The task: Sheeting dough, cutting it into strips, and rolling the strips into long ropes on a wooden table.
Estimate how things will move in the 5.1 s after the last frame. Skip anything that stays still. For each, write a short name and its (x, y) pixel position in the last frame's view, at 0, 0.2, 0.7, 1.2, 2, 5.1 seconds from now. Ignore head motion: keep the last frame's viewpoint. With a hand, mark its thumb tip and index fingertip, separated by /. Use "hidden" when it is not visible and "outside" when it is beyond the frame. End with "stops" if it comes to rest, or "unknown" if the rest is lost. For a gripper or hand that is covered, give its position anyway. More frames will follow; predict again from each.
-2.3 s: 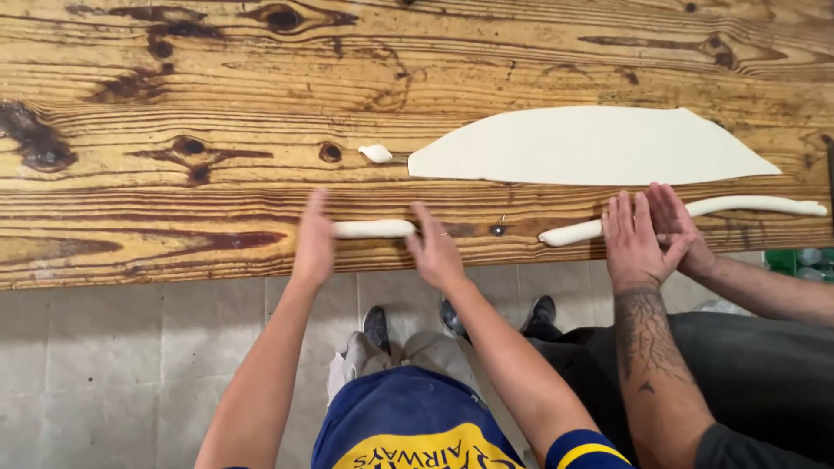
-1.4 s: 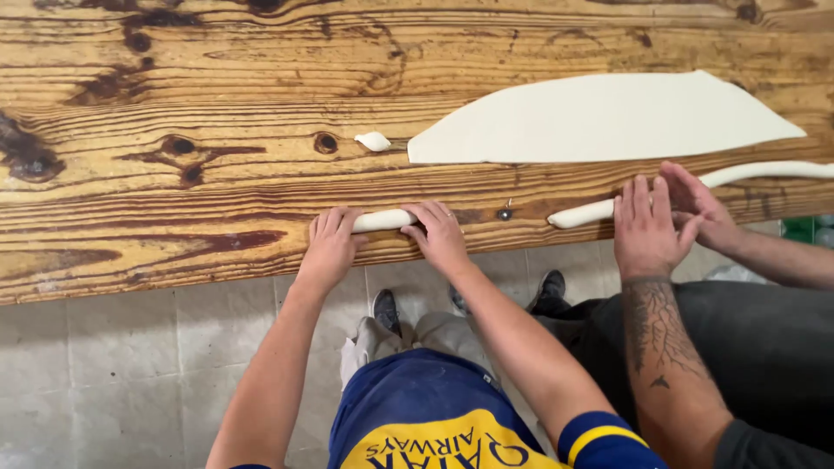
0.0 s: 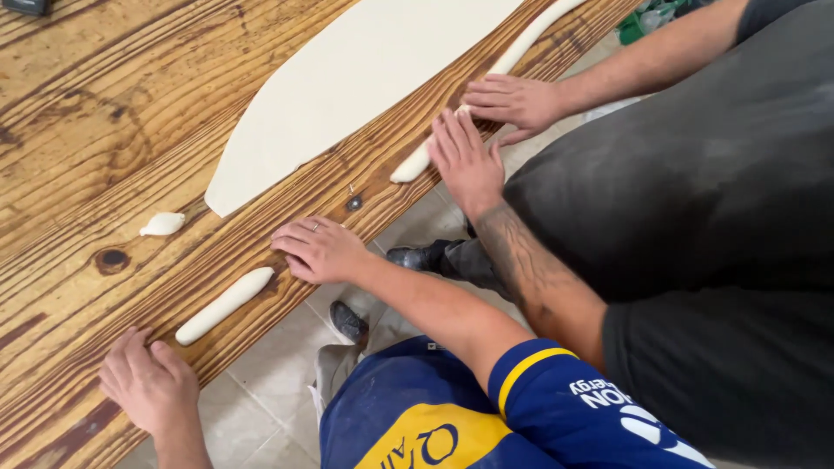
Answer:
right hand: (285, 259)/(273, 246) (293, 256)/(280, 245) (297, 251)/(285, 245) (293, 254)/(279, 241) (295, 251)/(283, 241) (249, 214)/(248, 189)

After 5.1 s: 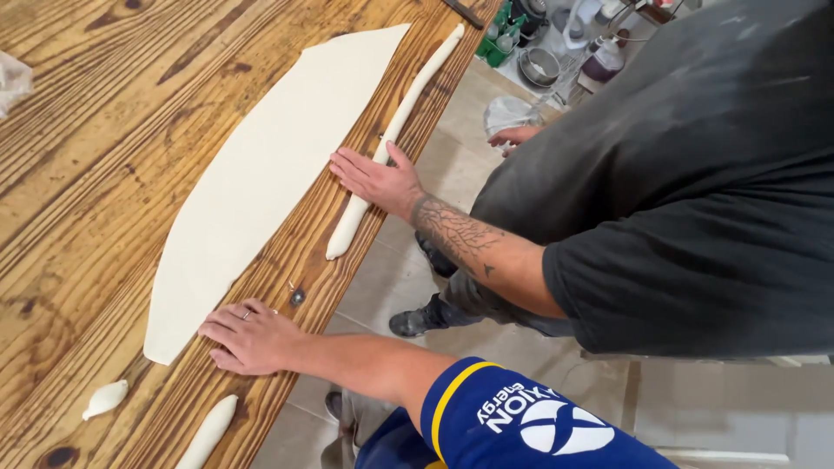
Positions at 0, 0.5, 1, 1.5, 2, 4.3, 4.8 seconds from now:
short dough roll: (207, 436) (207, 436) (219, 456) (297, 264) (289, 176) (200, 443) outside
right hand: (211, 353)/(203, 330) (218, 364)/(208, 342) (248, 432)/(207, 410) (315, 236)/(306, 224) (321, 185)/(309, 174) (372, 207)/(338, 216) (320, 270)/(286, 278)

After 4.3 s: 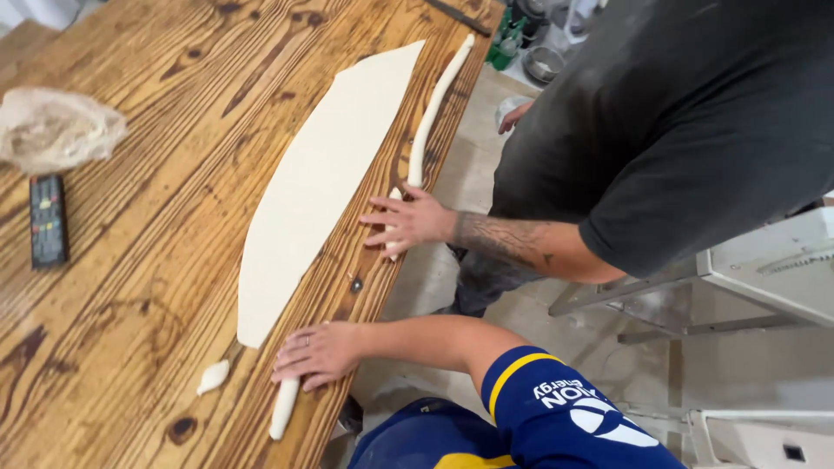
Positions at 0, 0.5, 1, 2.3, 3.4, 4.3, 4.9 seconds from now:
short dough roll: (285, 396) (264, 415) (270, 397) (264, 373) (294, 357) (220, 159) (206, 153)
right hand: (404, 194)/(376, 204) (364, 252)/(336, 262) (302, 319)/(276, 322) (270, 378)/(241, 377) (311, 348)/(295, 335) (249, 148)/(233, 137) (238, 142)/(218, 121)

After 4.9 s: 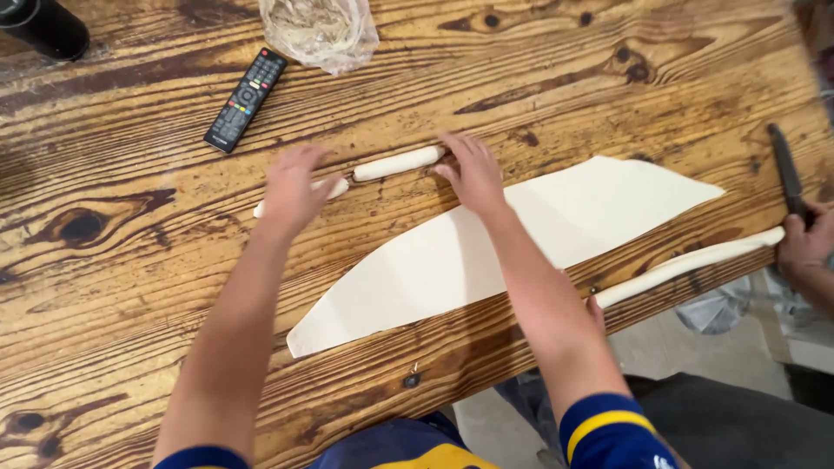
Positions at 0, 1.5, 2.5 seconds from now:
left hand: (338, 179)/(332, 153) (183, 402)/(159, 381) (178, 408)/(154, 387)
right hand: (434, 170)/(437, 138) (252, 225)/(344, 199) (357, 187)/(435, 169)

